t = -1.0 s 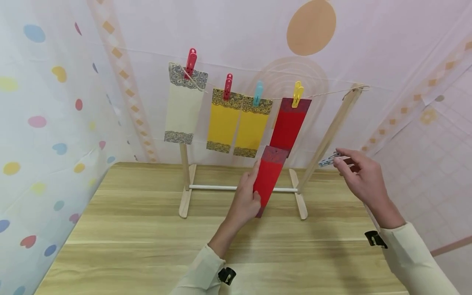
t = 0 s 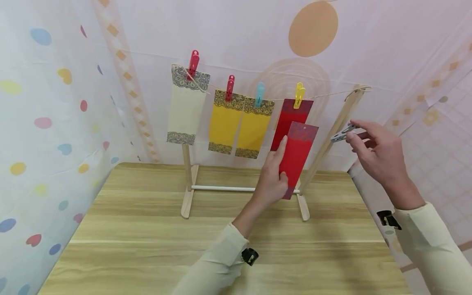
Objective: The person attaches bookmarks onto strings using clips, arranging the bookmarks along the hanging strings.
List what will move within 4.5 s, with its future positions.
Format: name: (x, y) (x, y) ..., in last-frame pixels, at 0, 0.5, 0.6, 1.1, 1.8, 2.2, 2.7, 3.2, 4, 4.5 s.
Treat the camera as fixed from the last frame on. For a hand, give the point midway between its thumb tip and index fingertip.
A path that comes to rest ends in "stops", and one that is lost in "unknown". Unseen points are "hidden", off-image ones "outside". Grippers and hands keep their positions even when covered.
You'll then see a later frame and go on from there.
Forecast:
red bookmark: (296, 159) (305, 149) (305, 148) (309, 141) (318, 132) (318, 131) (321, 128) (322, 125) stops
gray clothespin: (342, 134) (342, 122) (341, 119) (345, 105) (346, 89) (347, 85) (346, 85) (343, 86) (344, 89) (344, 90)
left hand: (275, 155) (285, 146) (285, 144) (288, 138) (296, 130) (297, 128) (300, 126) (300, 124) (304, 123) (304, 123)
right hand: (336, 130) (336, 118) (335, 115) (338, 103) (339, 87) (342, 80) (340, 78) (337, 78) stops

